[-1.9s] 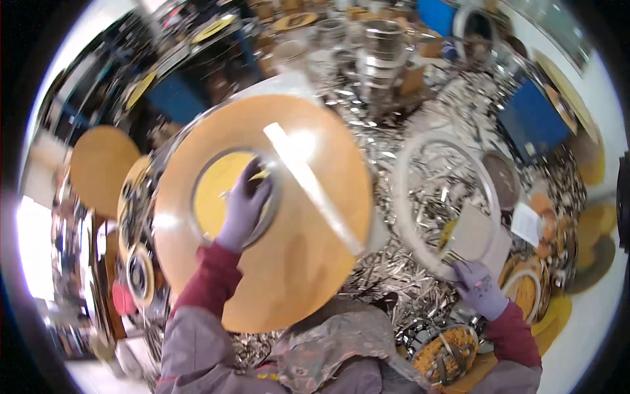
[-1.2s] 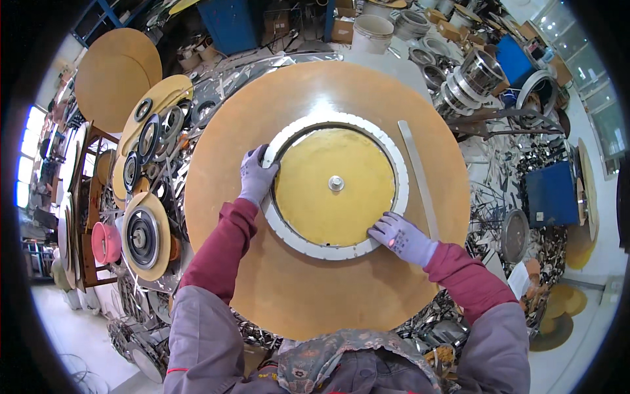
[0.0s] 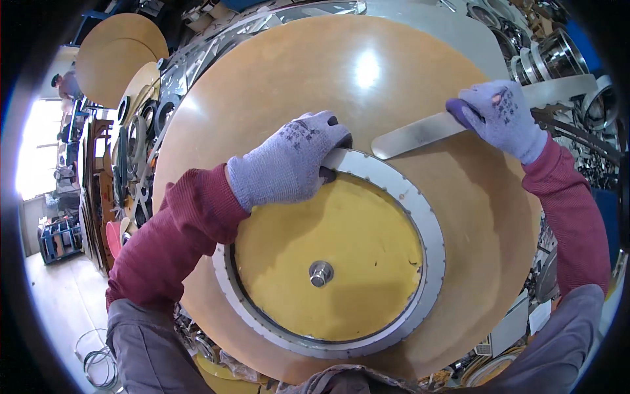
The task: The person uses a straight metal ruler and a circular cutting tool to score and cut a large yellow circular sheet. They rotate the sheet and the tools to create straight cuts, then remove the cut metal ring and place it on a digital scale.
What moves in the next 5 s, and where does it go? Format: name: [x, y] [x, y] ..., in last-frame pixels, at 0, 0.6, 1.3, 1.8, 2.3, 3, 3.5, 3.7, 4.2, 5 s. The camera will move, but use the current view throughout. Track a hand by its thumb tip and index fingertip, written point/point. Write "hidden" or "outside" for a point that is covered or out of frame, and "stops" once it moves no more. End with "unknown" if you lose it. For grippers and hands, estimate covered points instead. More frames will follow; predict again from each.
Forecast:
large flat metal ring: [329, 253] [322, 239] [329, 255] [333, 253] [330, 241] [327, 253] [303, 279] [251, 357] [254, 388] [283, 379]
long steel ruler: [482, 110] [454, 107] [493, 169] [502, 279] [472, 295] [420, 381] stops
left hand: [326, 175]/[344, 147] [325, 177]/[341, 149] [341, 175]/[344, 143] [339, 167]/[346, 140] [336, 156]/[342, 123] [265, 184]/[260, 160] [200, 220]/[201, 181] [155, 300]/[141, 266] [201, 361]/[204, 351] [261, 385]/[259, 373]
right hand: [454, 106]/[467, 104] [422, 111]/[433, 103] [479, 158]/[481, 155] [499, 274]/[498, 274] [458, 293]/[464, 292] [430, 288]/[441, 260] [430, 360]/[466, 311] outside outside [335, 371]/[351, 364]

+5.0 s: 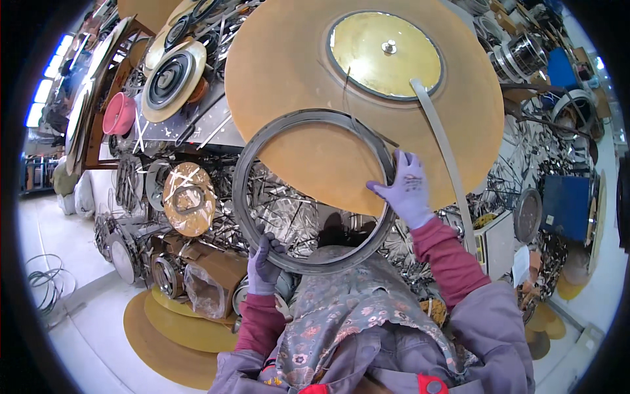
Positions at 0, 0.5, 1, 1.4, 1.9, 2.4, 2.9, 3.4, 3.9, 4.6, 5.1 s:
large flat metal ring: [315, 192] [426, 202] [502, 261] [497, 249] [502, 251] [502, 251] [502, 251] [505, 249] [504, 247] [523, 250] [539, 224]
thin metal strip: [366, 126] [466, 145] [519, 263] [503, 249] [508, 247] [508, 247] [508, 247] hidden hidden hidden hidden
left hand: [264, 240]/[263, 226] [363, 253]/[359, 234] [476, 271]/[473, 264] [476, 255]/[470, 249] [441, 266]/[432, 264] [350, 249]/[344, 255] [460, 273]/[453, 268] [473, 261]/[468, 256] [471, 258]/[466, 255] [501, 266]/[496, 266] [494, 258]/[489, 256]
right hand: [379, 177]/[398, 154] [475, 219]/[490, 210] [509, 280]/[515, 279] [503, 269]/[509, 268] [512, 301]/[513, 303] [451, 338]/[449, 340] [500, 286]/[498, 289] [523, 260]/[519, 258] [514, 246]/[525, 244] [487, 281]/[490, 273] [526, 239]/[529, 235]

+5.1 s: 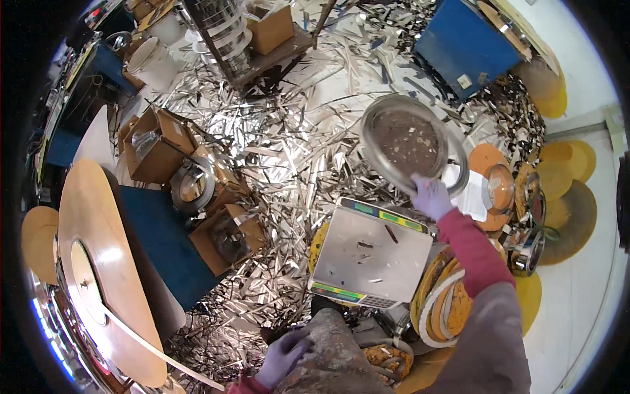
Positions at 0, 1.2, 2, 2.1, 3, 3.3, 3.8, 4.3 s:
left hand: [305, 344]/[309, 333] outside outside outside outside outside stops
right hand: [413, 193]/[414, 180] [387, 154]/[401, 148] [199, 374]/[202, 364] [190, 373]/[192, 366] outside outside outside outside/[232, 391]

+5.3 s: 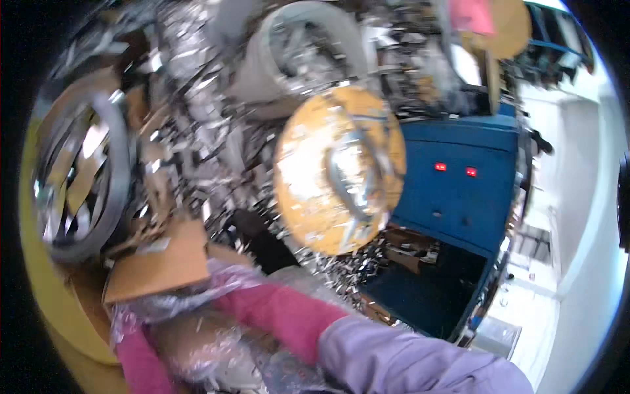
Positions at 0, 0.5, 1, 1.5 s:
shiny steel strip coil: hidden [197, 369] outside [379, 376]
cardboard box with plastic liner: [182, 305] [184, 325] stops
left hand: [157, 292]/[150, 279] [189, 387]/[194, 372] outside outside
right hand: [200, 294]/[199, 290] [218, 361]/[219, 360] [370, 214]/[388, 181] [350, 195]/[354, 182]

